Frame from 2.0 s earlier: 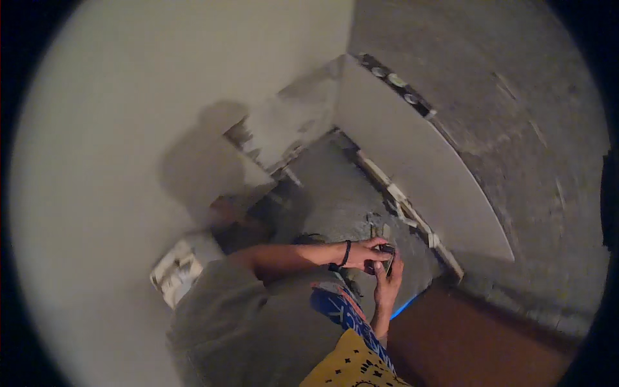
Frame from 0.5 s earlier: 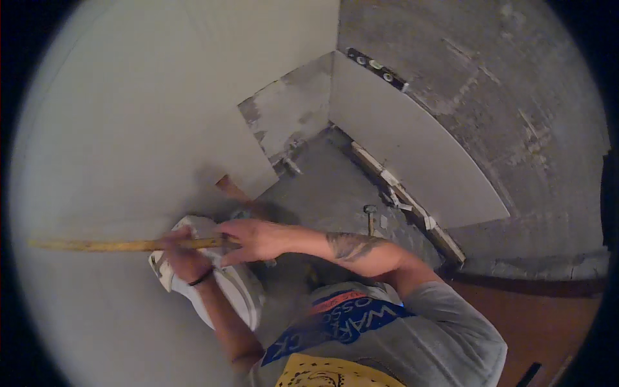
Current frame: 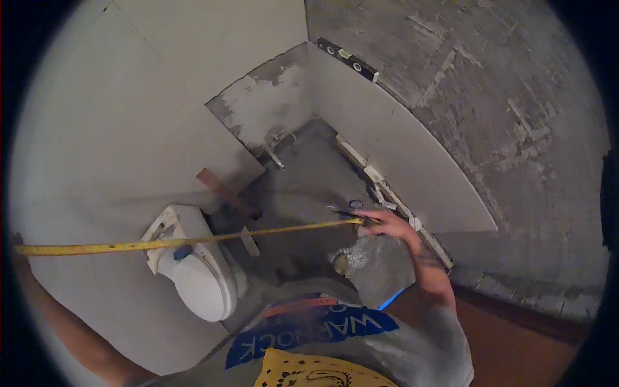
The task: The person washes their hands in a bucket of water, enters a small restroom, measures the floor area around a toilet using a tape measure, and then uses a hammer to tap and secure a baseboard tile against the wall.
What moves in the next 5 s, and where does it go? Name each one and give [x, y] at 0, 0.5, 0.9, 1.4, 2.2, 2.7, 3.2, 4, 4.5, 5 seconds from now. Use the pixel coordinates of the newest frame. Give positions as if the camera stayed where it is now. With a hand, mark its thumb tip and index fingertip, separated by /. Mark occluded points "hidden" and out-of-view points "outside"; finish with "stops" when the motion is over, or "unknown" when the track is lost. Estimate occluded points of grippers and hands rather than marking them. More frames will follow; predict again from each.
yellow tape measure: [366, 221] [446, 260] [377, 229] [313, 183] [383, 250] [381, 262] [328, 200] [301, 179] [306, 188] [310, 208]
right hand: [368, 231]/[358, 214] [446, 244]/[440, 245] [392, 207]/[384, 212] [312, 164]/[313, 176] [388, 267]/[391, 264] [386, 266]/[387, 259] [352, 198]/[351, 205] [308, 171]/[308, 181] [312, 179]/[313, 189] [312, 180]/[309, 189]

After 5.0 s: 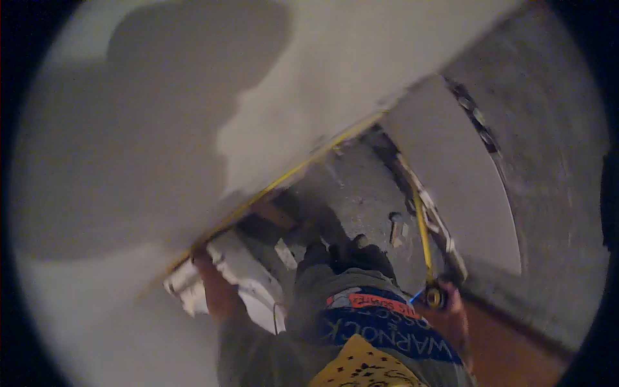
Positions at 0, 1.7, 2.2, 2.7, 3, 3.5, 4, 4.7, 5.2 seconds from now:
yellow tape measure: [434, 296] [439, 237] [438, 240] [431, 233] [434, 237] [431, 232] [435, 236] [431, 222] [431, 216]
left hand: [203, 242]/[200, 236] [189, 246]/[186, 235] [189, 250]/[184, 241] [179, 247]/[176, 241] [181, 250]/[181, 242] [175, 248]/[171, 239] [187, 250]/[182, 247] [191, 248]/[187, 247] [196, 238]/[191, 238]
right hand: [447, 280]/[436, 280] [448, 208]/[440, 211] [446, 208]/[438, 212] [444, 207]/[436, 209] [447, 208]/[439, 210] [443, 205]/[435, 206] [446, 210]/[438, 210] [442, 203]/[435, 206] [445, 216]/[445, 205]

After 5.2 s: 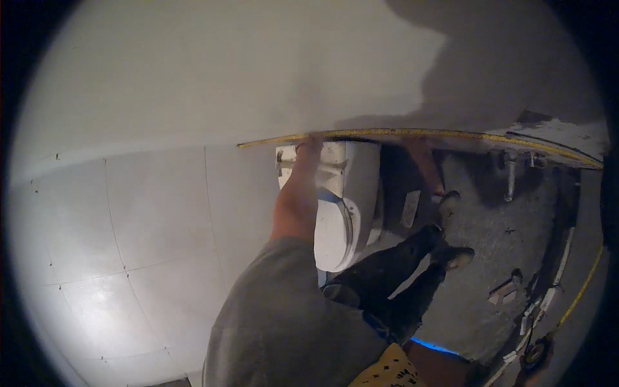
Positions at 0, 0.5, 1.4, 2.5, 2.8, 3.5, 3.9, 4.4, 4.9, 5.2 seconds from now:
yellow tape measure: [535, 354] [538, 336] [517, 345] [497, 340] [430, 366] [331, 348] [314, 312] [306, 325] [297, 344] [304, 344]
left hand: [317, 128]/[313, 125] [315, 134]/[316, 135] [306, 132]/[306, 121] [312, 153]/[313, 145] [339, 196]/[342, 188] [485, 330]/[483, 327] [450, 370]/[451, 363] [402, 377]/[402, 373] outside/[413, 384] [423, 386]/[422, 384]
right hand: [538, 348]/[550, 337] [552, 340]/[550, 330] [549, 350]/[547, 340] [505, 356]/[511, 345] [432, 380]/[436, 372] [336, 355]/[336, 348] [313, 301]/[323, 299] [304, 301]/[312, 297] [293, 320]/[303, 316] [300, 321]/[311, 316]

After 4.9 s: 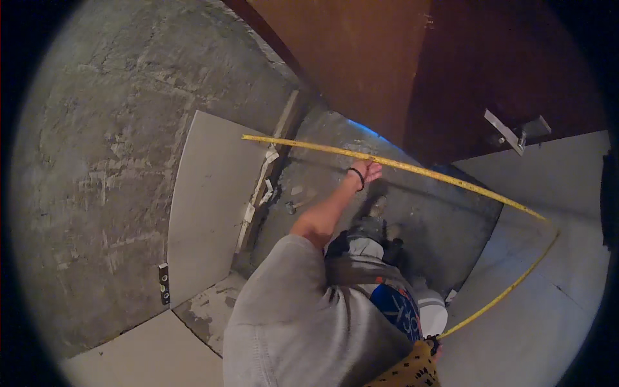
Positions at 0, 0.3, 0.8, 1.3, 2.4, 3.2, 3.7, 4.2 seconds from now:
yellow tape measure: [432, 343] [427, 339] [434, 341] [476, 311] [504, 314] [505, 301] [507, 318] [509, 324]
left hand: [369, 156]/[373, 159] [359, 152]/[362, 155] [360, 155]/[364, 157] [355, 144]/[359, 147] [375, 151]/[377, 153] [365, 161]/[368, 164] [357, 151]/[358, 154] [352, 153]/[353, 155]
right hand: [442, 341]/[437, 334] [437, 337]/[431, 329] [438, 341]/[431, 336] [498, 310]/[491, 305] [505, 314]/[501, 307] [501, 307]/[503, 304] [521, 308]/[513, 309] [522, 312]/[515, 313]

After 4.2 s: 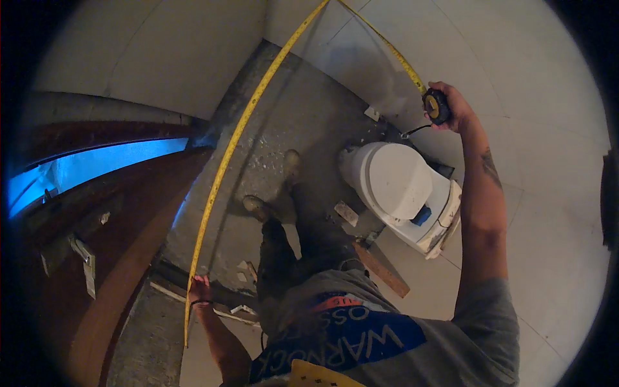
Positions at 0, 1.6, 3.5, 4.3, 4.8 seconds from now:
yellow tape measure: [435, 105] [425, 114] [403, 169] hidden hidden
left hand: [192, 281]/[194, 279] [189, 286]/[187, 283] [265, 367]/[263, 362] [301, 319]/[301, 316] [302, 321]/[302, 318]
right hand: [425, 79]/[421, 93] [420, 92]/[417, 103] [392, 169]/[406, 162] [309, 214]/[312, 212] [261, 256]/[263, 249]

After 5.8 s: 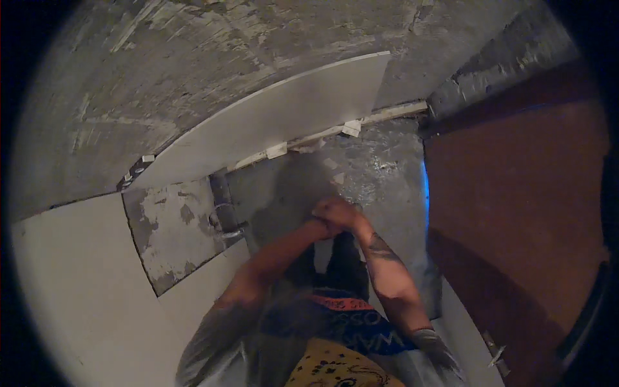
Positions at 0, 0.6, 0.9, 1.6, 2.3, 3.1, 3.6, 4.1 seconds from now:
rubber mallet with wooden handle: [324, 177] [324, 177] [332, 179] [324, 175] [365, 133] [367, 145] [362, 123] [375, 136]
left hand: [336, 224]/[336, 218] [291, 198]/[291, 193] [318, 153]/[319, 148] [335, 125]/[337, 125] [334, 123]/[339, 120] [333, 125]/[335, 122] [335, 125]/[339, 123] [355, 125]/[357, 123]
right hand: [319, 211]/[320, 209] [388, 250]/[389, 249] [335, 189]/[337, 187] [325, 177]/[326, 174] [361, 142]/[356, 134] [361, 150]/[356, 144] [354, 132]/[347, 129] [366, 136]/[360, 133]

